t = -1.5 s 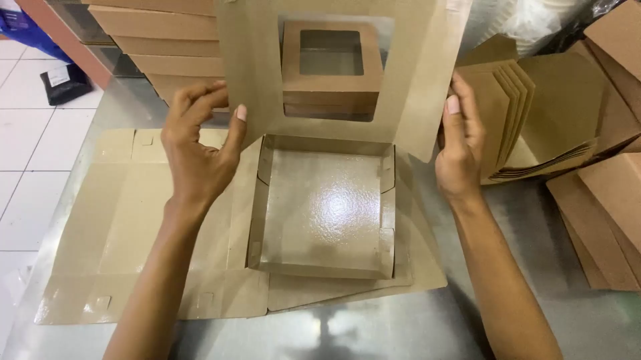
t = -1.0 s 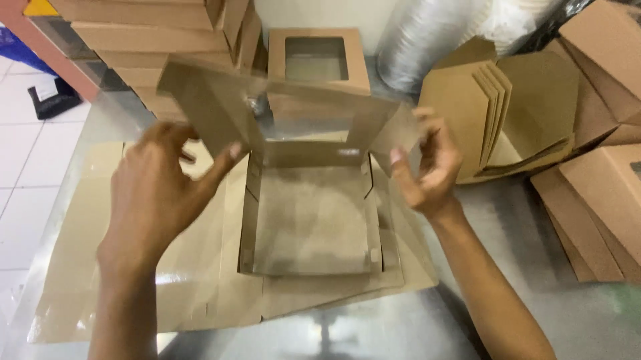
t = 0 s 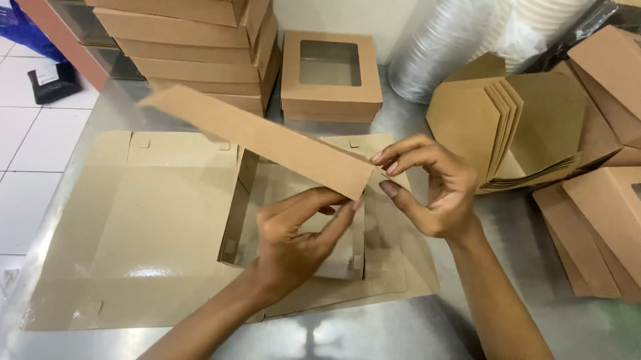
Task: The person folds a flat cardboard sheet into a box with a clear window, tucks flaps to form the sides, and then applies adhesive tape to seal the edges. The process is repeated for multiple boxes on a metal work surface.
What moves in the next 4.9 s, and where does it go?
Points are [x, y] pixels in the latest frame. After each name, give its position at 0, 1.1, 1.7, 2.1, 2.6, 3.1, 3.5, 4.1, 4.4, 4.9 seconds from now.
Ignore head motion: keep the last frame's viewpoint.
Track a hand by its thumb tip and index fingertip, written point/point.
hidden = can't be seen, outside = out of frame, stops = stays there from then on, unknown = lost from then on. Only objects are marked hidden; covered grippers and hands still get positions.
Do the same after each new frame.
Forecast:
brown cardboard box with window lid: [290, 180] [278, 189] [280, 190] [273, 190] [268, 187] [267, 186] [267, 183] [266, 179] [267, 177] [269, 172]
left hand: [356, 205]/[355, 198] [350, 202]/[349, 199] [360, 207]/[357, 214] [333, 193]/[333, 170] [336, 203]/[334, 174] [339, 212]/[341, 181] [329, 194]/[325, 177] [356, 208]/[345, 186] [358, 210]/[348, 194] [352, 205]/[330, 194]
right hand: [379, 180]/[389, 173] [374, 189]/[374, 182] [368, 196]/[372, 189] [367, 193]/[366, 187] [360, 196]/[362, 191] [351, 200]/[356, 194] [349, 189]/[353, 186] [349, 184]/[353, 179] [353, 185]/[364, 179] [345, 193]/[353, 186]

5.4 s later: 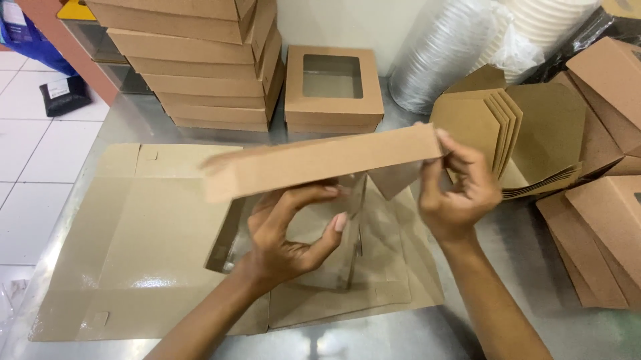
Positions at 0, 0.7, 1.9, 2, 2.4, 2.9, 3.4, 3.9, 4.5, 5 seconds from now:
brown cardboard box with window lid: [311, 185] [362, 164] [381, 181] [382, 182] [377, 183] [377, 187] [379, 187] [379, 186] [381, 186] [386, 183]
left hand: [345, 212]/[337, 192] [282, 152]/[273, 128] [339, 204]/[345, 198] [337, 203]/[344, 200] [341, 203]/[342, 196] [345, 207]/[347, 202] [344, 207]/[346, 202] [344, 205]/[346, 201] [348, 207]/[349, 203] [340, 205]/[347, 211]
right hand: [433, 147]/[442, 134] [461, 117]/[476, 96] [364, 188]/[375, 200] [365, 198]/[372, 209] [383, 189]/[393, 188] [369, 201]/[380, 198] [369, 204]/[378, 199] [363, 206]/[374, 200] [363, 196]/[371, 195] [362, 198]/[367, 198]

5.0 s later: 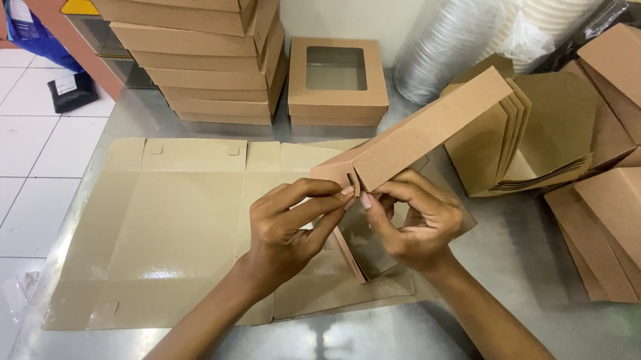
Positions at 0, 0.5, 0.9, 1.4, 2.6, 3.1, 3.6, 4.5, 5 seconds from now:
brown cardboard box with window lid: [389, 175] [389, 178] [389, 178] [390, 176] [335, 170] [366, 191] [399, 192] [403, 194] [397, 182]
left hand: [343, 198]/[349, 203] [346, 197]/[350, 195] [344, 198]/[349, 198] [344, 194]/[340, 207] [226, 117]/[204, 109] [265, 150]/[251, 139] [346, 203]/[343, 198] [350, 206]/[349, 203] [344, 192]/[341, 182]
right hand: [364, 190]/[369, 190] [362, 194]/[370, 196] [358, 199]/[364, 198] [360, 209]/[348, 197] [402, 135]/[399, 125] [489, 140]/[520, 155] [360, 213]/[365, 208] [366, 209]/[380, 206] [360, 200]/[357, 182]

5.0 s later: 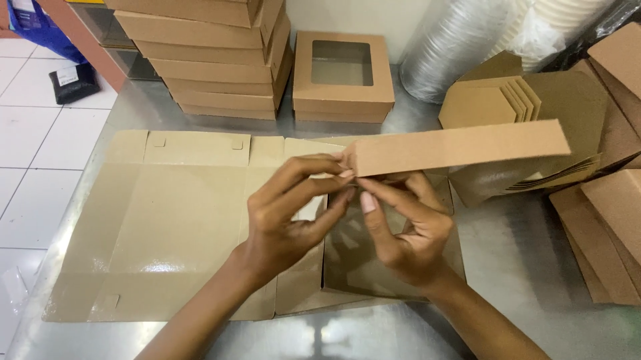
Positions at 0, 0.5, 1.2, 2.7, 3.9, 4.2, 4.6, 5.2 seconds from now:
brown cardboard box with window lid: [406, 180] [373, 174] [326, 182] [371, 179] [337, 204] [343, 200] [358, 194] [358, 191]
left hand: [351, 189]/[349, 179] [275, 152]/[262, 154] [231, 110]/[229, 102] [316, 294]/[235, 194] [307, 277]/[270, 181] [307, 269]/[288, 197] [308, 255]/[307, 232] [311, 263]/[296, 207]
right hand: [366, 198]/[363, 180] [340, 231]/[323, 198] [409, 142]/[391, 147] [464, 171]/[462, 142] [384, 271]/[382, 232] [384, 267]/[388, 223] [365, 268]/[368, 236] [357, 260]/[349, 244]

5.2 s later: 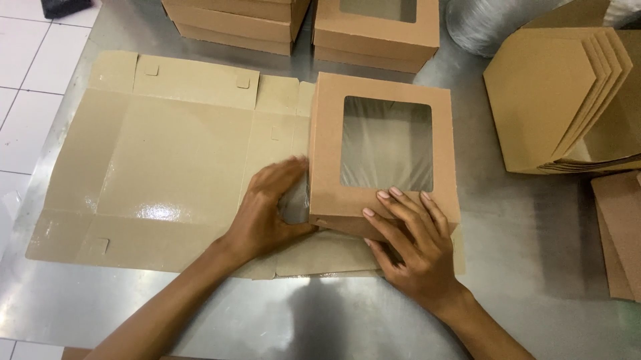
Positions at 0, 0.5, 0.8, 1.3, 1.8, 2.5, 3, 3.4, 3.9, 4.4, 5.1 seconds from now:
brown cardboard box with window lid: [384, 152] [387, 154] [394, 155] [394, 159] [422, 131] outside outside outside stops
flat cardboard box blank with window: [243, 167] [243, 167] [243, 167] [243, 167] [243, 167] [243, 167] [243, 167] [243, 167] [243, 167] [243, 167] [272, 187]
left hand: [320, 226]/[309, 163] [315, 203]/[329, 157] [347, 111]/[348, 65] [324, 108]/[312, 119] [368, 130]/[357, 127] [343, 59]/outside [337, 42]/[352, 1] [335, 80]/[346, 1] [334, 258]/[341, 174] [338, 260]/[341, 182] [352, 281]/[364, 239]
right hand: [372, 229]/[367, 212] [408, 214]/[417, 174] [405, 211]/[415, 174] [444, 186]/[492, 150] [456, 189]/[476, 171] [472, 43]/[481, 19] [448, 25]/[461, 5] [440, 40]/outside [432, 177]/[437, 159] [426, 185]/[428, 166] [440, 179]/[434, 163]

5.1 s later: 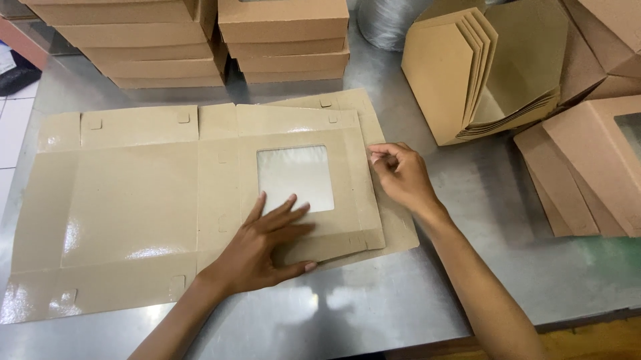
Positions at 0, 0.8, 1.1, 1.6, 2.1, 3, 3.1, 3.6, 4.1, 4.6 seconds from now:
flat cardboard box blank with window: [205, 198] [201, 190] [206, 185] [221, 190] [213, 190] [203, 195] [193, 187] [214, 179] [219, 178] [221, 179]
left hand: [312, 270]/[316, 231] [316, 281]/[317, 249] [348, 328]/[361, 283] [265, 288]/[293, 279] [253, 268]/[266, 256] [296, 275]/[290, 248] [294, 276]/[286, 249] [312, 259]/[307, 240] [303, 238]/[319, 230] [298, 239]/[319, 232]
right hand: [377, 162]/[369, 149] [360, 169]/[345, 149] [375, 170]/[359, 150] [366, 164]/[350, 148] [365, 160]/[353, 138] [359, 166]/[352, 141] [360, 163]/[353, 138] [371, 153]/[366, 134] [378, 151]/[372, 135] [377, 146]/[373, 129]

